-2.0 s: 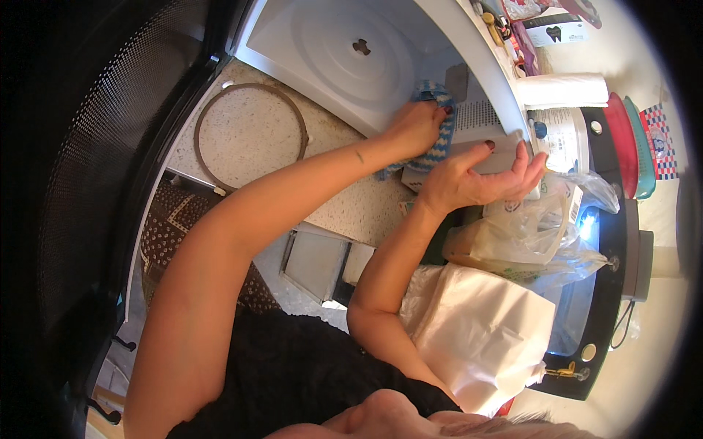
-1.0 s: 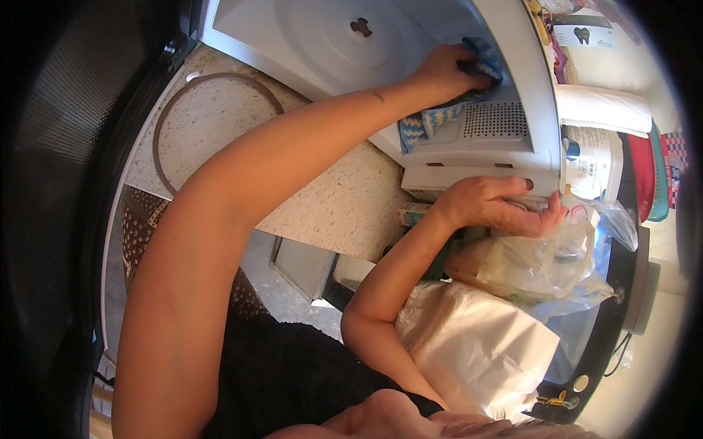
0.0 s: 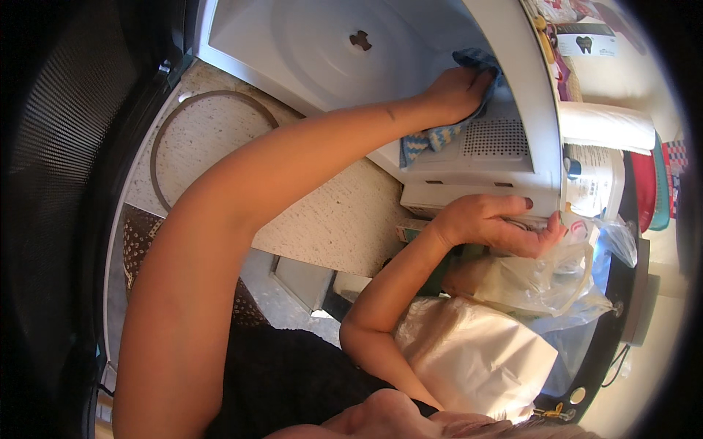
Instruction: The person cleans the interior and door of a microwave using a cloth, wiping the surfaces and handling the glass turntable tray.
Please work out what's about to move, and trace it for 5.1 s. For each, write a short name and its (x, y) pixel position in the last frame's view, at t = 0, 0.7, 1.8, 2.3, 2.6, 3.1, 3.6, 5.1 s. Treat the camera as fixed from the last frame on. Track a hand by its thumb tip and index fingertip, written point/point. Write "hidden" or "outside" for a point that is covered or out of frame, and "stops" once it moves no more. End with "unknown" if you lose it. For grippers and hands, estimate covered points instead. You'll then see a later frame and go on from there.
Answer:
blue and white striped cloth: (461, 115) (465, 69) (492, 44) (449, 63) (475, 104) (458, 121) (465, 121) (366, 17)
left hand: (491, 82)/(485, 85) (472, 70)/(475, 67) (496, 61)/(488, 61) (520, 103)/(510, 100) (502, 142)/(487, 140) (483, 44)/(499, 53) (497, 38)/(523, 56) outside
right hand: (529, 202)/(557, 217) (525, 202)/(558, 221) (523, 191)/(562, 218) (521, 193)/(559, 218) (522, 189)/(556, 212) (516, 182)/(549, 200) (501, 174)/(532, 187) (506, 178)/(533, 180)

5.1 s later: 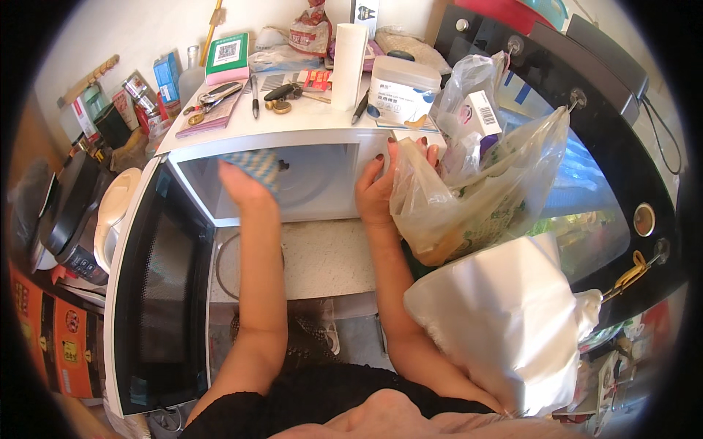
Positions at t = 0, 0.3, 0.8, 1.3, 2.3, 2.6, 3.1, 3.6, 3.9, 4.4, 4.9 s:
blue and white striped cloth: (255, 167) (331, 171) (224, 176) (270, 168) hidden hidden hidden hidden hidden (309, 191) (322, 272)
left hand: (226, 153)/(247, 137) (297, 133)/(316, 122) (200, 160)/(218, 143) (236, 132)/(254, 112) (266, 94)/(280, 82) (216, 108)/(227, 96) (238, 97)/(248, 87) (240, 94)/(249, 86) (279, 91)/(286, 83) (327, 172)/(323, 154) (315, 280)/(329, 273)

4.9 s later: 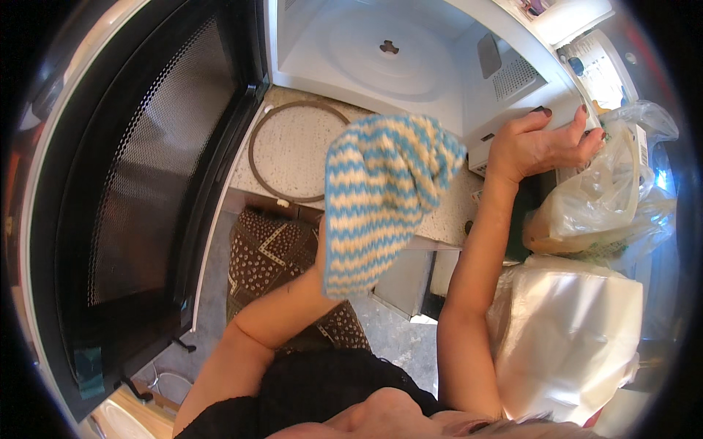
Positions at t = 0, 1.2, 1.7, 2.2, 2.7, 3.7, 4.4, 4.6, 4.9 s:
blue and white striped cloth: (384, 192) (396, 242) (367, 211) (421, 21) (424, 10) (401, 3) (385, 0) outside (358, 16)
left hand: (374, 199)/(390, 196) (378, 259)/(397, 262) (338, 215)/(369, 205) (321, 289)/(338, 272) (332, 266)/(324, 256) (334, 257)/(329, 245) (335, 253)/(333, 243) stops
right hand: (548, 114)/(584, 110) (547, 121)/(587, 120) (422, 144)/(424, 141) (473, 10)/(467, 2) outside outside outside outside (354, 4)/outside

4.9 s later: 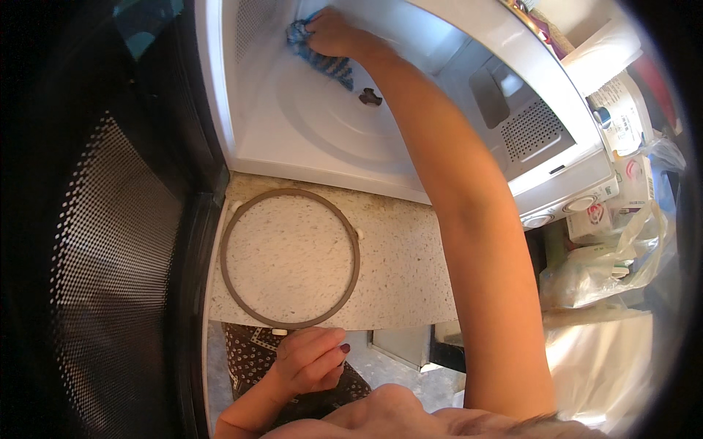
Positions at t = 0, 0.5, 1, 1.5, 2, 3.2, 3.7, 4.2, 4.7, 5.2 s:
blue and white striped cloth: (319, 55) (322, 45) (333, 58) (283, 31) (309, 22) (293, 35) (356, 43) (401, 50) (378, 66) (412, 66)
left hand: (345, 359)/(343, 353) (343, 352)/(345, 351) (345, 351)/(347, 354) (342, 349)/(346, 351) (341, 347)/(348, 349) (334, 344)/(344, 343) (339, 338)/(351, 338) (336, 341)/(347, 341) stops
right hand: (313, 41)/(316, 27) (309, 20)/(317, 8) (321, 30)/(316, 20) (286, 32)/(286, 14) (304, 46)/(295, 36) (305, 46)/(296, 35) (350, 46)/(358, 27) (399, 57)/(398, 48) (364, 68)/(373, 56) (396, 67)/(397, 60)

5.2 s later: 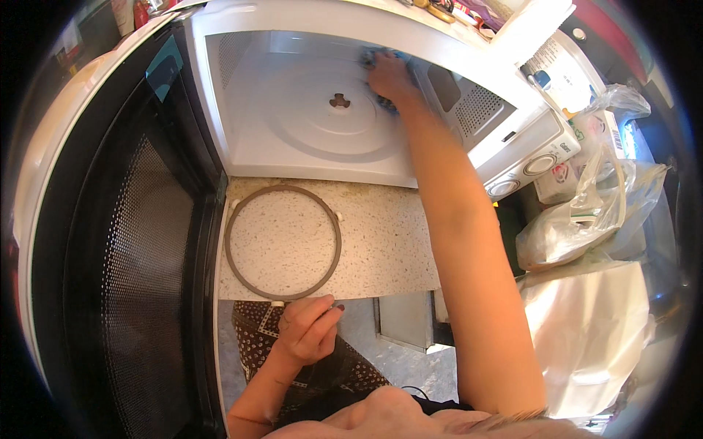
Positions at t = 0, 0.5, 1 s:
right hand: (367, 69)/(368, 63) (376, 75)/(377, 71) (341, 61)/(354, 44)

